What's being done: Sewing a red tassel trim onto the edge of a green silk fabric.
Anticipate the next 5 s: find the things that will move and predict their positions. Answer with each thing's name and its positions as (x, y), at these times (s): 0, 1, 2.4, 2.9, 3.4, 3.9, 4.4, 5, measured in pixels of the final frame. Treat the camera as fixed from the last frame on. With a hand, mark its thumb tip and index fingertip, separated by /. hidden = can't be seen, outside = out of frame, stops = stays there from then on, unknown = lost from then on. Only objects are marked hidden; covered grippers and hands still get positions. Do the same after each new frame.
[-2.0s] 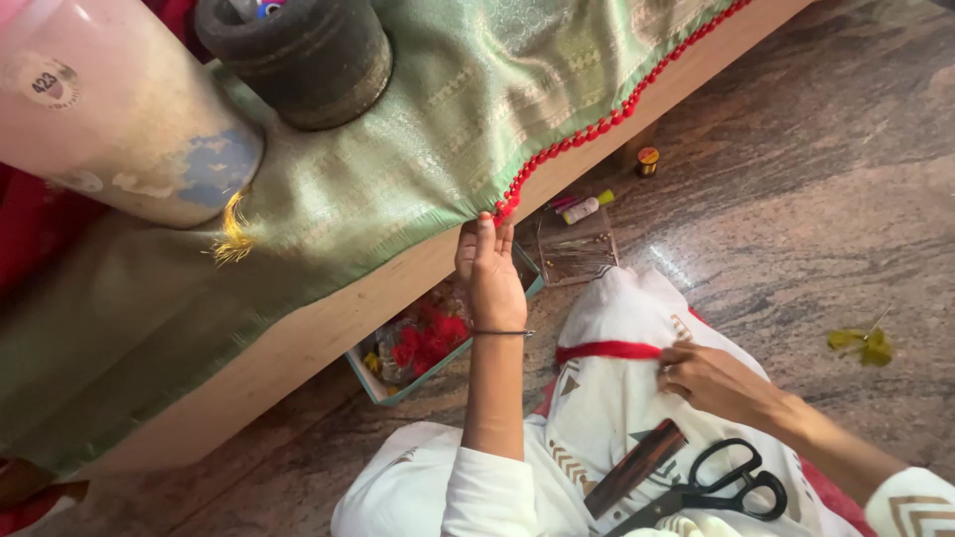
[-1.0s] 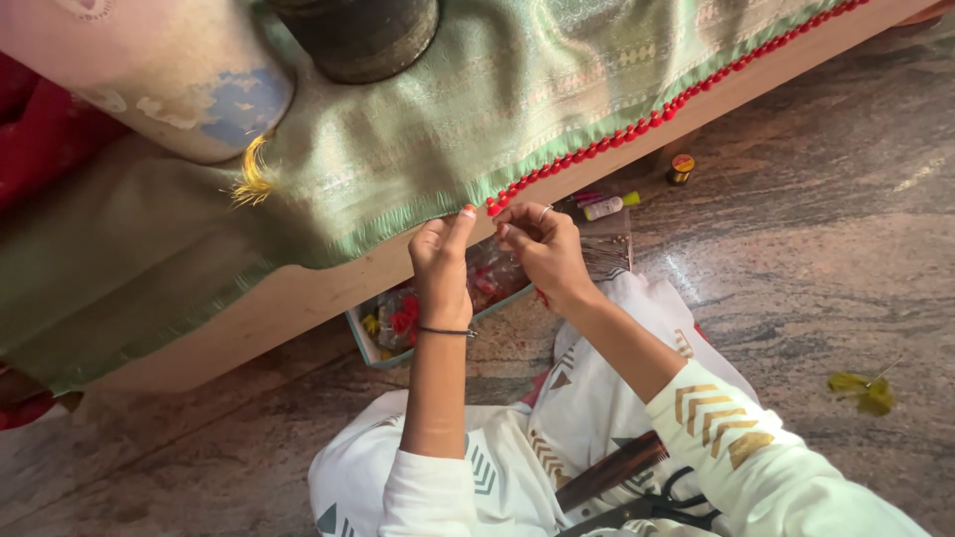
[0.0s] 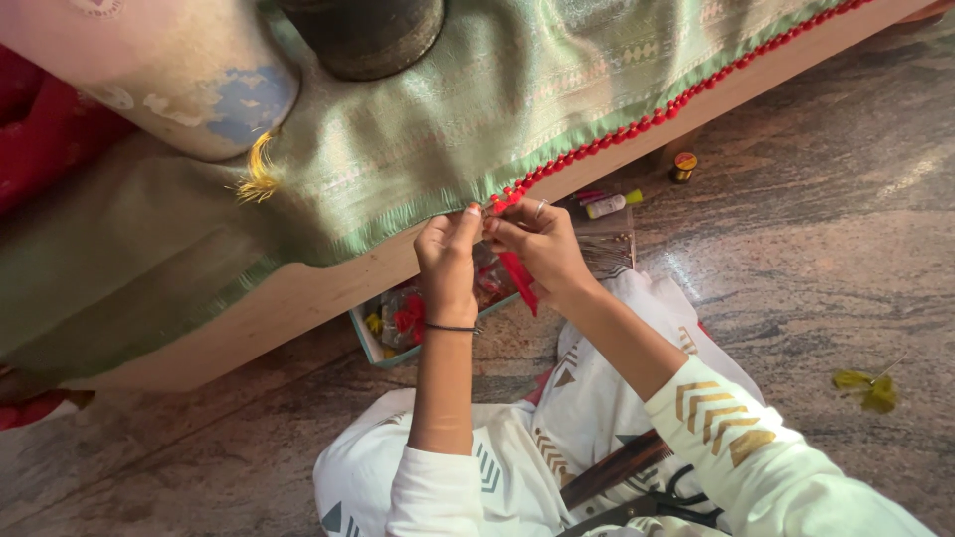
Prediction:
red thread bundle: (518, 277) (514, 250) (498, 260) (498, 231) (543, 75) (557, 77) (499, 311) (493, 284)
metal needle: (485, 218) hidden (477, 185) (497, 102) hidden hidden hidden hidden
left hand: (469, 210)/(477, 215) (494, 221)/(462, 204) (477, 210)/(494, 206) (480, 215)/(506, 200) (490, 217)/(519, 204) (500, 220)/(496, 183) (478, 221)/(458, 228) (477, 231)/(460, 237)
right hand: (490, 221)/(486, 216) (489, 198)/(488, 183) (481, 153)/(484, 154) (508, 65)/(506, 68) unknown

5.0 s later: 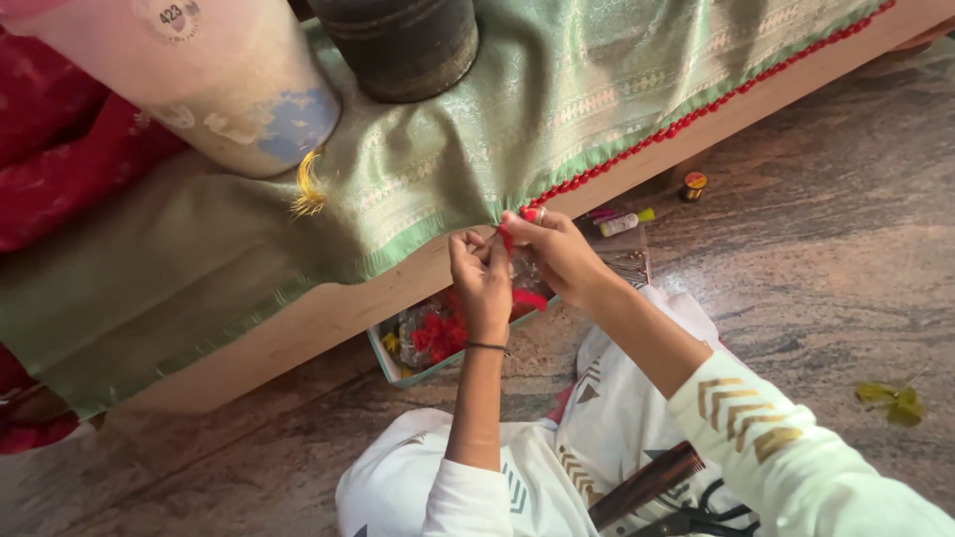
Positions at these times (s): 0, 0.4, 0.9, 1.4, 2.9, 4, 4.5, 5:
red thread bundle: (516, 283) (517, 273) (534, 277) (552, 294) (554, 266) (522, 260) (508, 272) (533, 237)
metal needle: hidden hidden hidden hidden (529, 225) (501, 217) hidden hidden
left hand: (501, 234)/(483, 240) (489, 234)/(496, 237) (505, 222)/(516, 232) (498, 220)/(518, 224) (493, 208)/(501, 207) (486, 209)/(501, 213) (494, 210)/(495, 217) (520, 206)/(527, 173)
right hand: (516, 215)/(508, 231) (510, 234)/(505, 244) (516, 248)/(507, 256) (559, 287)/(534, 294) (547, 242)/(529, 228) (513, 226)/(505, 217) (502, 201)/(495, 191) (524, 175)/(521, 171)

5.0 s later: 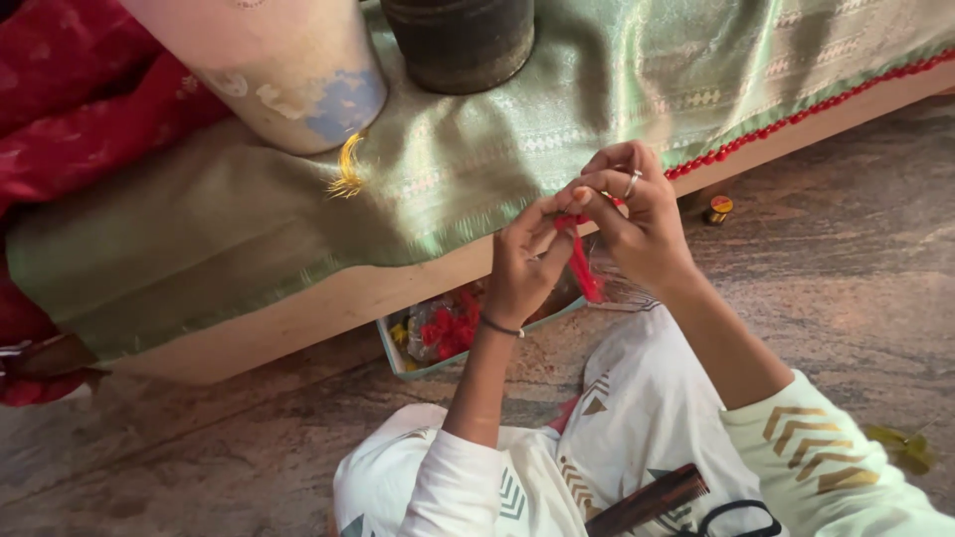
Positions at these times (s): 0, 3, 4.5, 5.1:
red thread bundle: (580, 261) (645, 281) (572, 235) (580, 285)
left hand: (569, 226)/(580, 194) (559, 235)/(547, 213) (555, 231)/(564, 244) (522, 225)/(549, 223)
right hand: (579, 196)/(576, 191) (815, 383)/(788, 390) (563, 251)/(548, 248) (590, 280)/(564, 284)

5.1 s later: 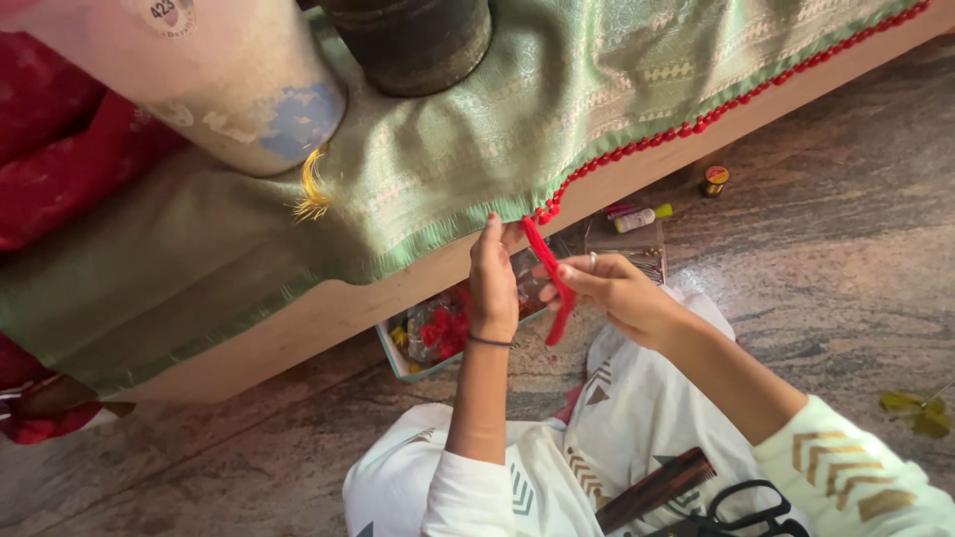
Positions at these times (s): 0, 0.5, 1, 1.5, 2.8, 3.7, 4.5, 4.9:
red thread bundle: (554, 274) (559, 264) (536, 252) (526, 243) (534, 264) (536, 273) (536, 269) (543, 283)
brown comb: (654, 491) (654, 491) (654, 491) (654, 491) (626, 417) (633, 263) (623, 263) (660, 316)
left hand: (490, 218)/(518, 214) (525, 227)/(532, 219) (521, 225)/(536, 218) (515, 249)/(523, 232) (503, 225)/(521, 229) (504, 228)/(521, 230) (515, 231)/(523, 229) (520, 238)/(537, 239)
right hand: (562, 269)/(539, 275) (571, 276)/(556, 286) (551, 282)/(537, 278) (519, 221)/(512, 226) (631, 427)/(605, 421) (602, 244)/(575, 229) (583, 251)/(553, 246) (632, 303)/(613, 303)

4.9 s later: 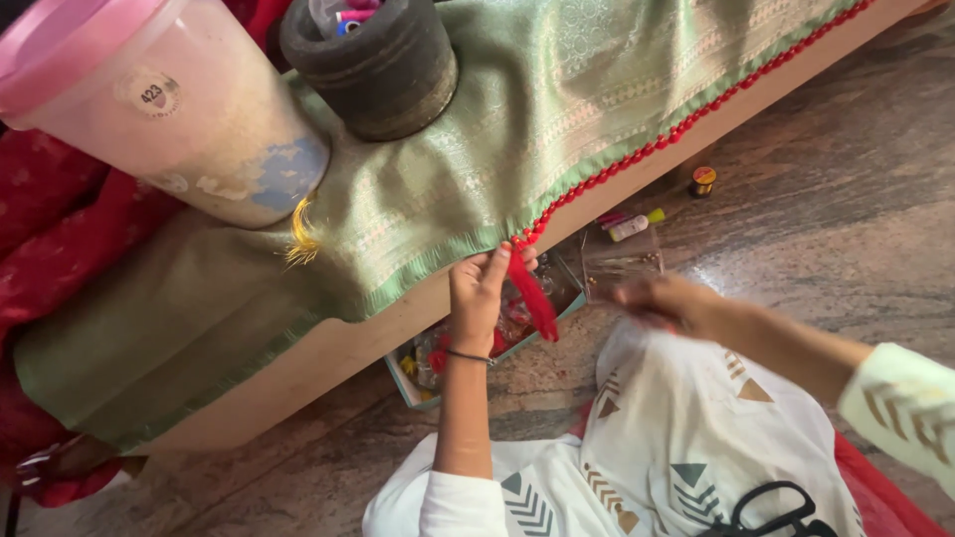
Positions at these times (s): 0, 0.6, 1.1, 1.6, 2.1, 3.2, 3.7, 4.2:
brown comb: (645, 313) (634, 464) stops
right hand: (620, 302)/(603, 304) (515, 249)/(507, 250) (521, 255)/(509, 260) (525, 266)/(517, 262) (374, 200)/(363, 194) (515, 274)/(520, 271) unknown

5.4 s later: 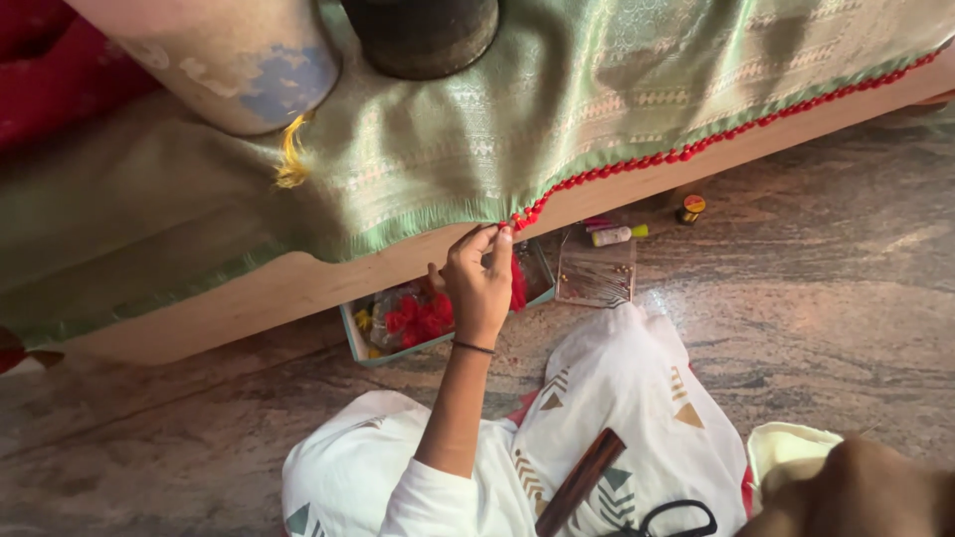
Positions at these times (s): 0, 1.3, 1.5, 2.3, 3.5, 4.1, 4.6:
red thread bundle: (516, 277) (505, 270) (505, 275) (525, 294) (526, 300) (517, 284) (528, 289)
left hand: (507, 233)/(510, 233) (513, 247)/(512, 242) (514, 248)/(510, 244) (515, 254)/(521, 253) (510, 251)/(511, 249) stops

